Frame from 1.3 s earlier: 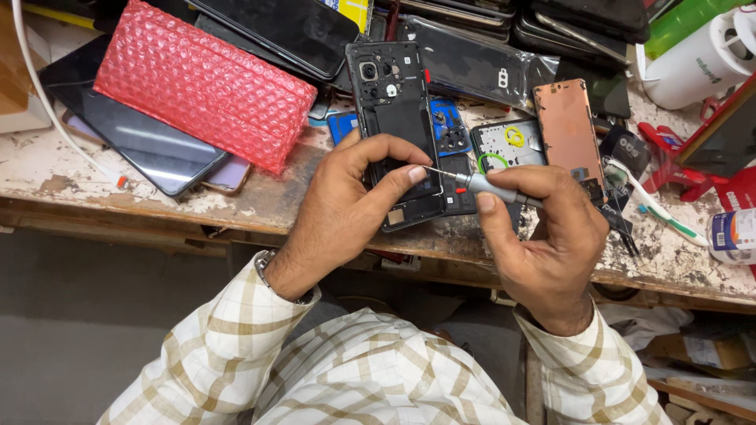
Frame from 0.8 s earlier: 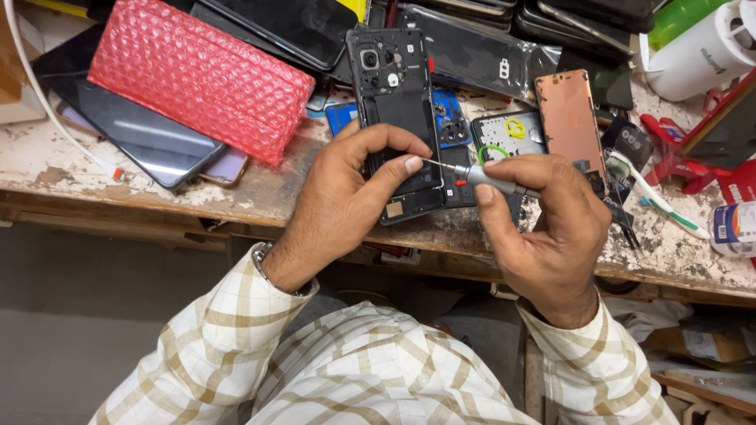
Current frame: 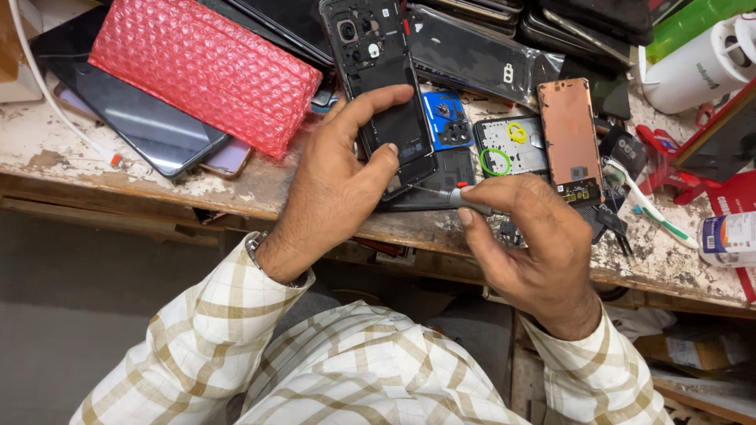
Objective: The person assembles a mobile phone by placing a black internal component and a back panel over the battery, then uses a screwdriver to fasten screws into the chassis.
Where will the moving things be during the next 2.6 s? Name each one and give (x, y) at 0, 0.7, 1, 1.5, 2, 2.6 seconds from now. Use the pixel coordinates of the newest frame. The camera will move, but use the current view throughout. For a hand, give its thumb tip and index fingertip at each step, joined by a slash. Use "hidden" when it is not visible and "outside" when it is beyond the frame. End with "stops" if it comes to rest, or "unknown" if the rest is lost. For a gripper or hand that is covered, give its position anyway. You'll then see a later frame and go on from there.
black phone chassis: (379, 92) (387, 93) (385, 86) (382, 78) (386, 72) (413, 77)
silver precision screwdriver: (468, 198) (463, 199) (466, 189) (469, 187) (474, 179) (499, 182)
left hand: (388, 151)/(405, 92) (392, 156)/(411, 96) (392, 147)/(408, 85) (394, 140)/(409, 74) (395, 135)/(411, 69) (419, 137)/(436, 73)
right hand: (466, 209)/(475, 193) (459, 213)/(464, 192) (473, 221)/(478, 185) (472, 199)/(491, 182) (474, 199)/(489, 171) (493, 199)/(513, 173)

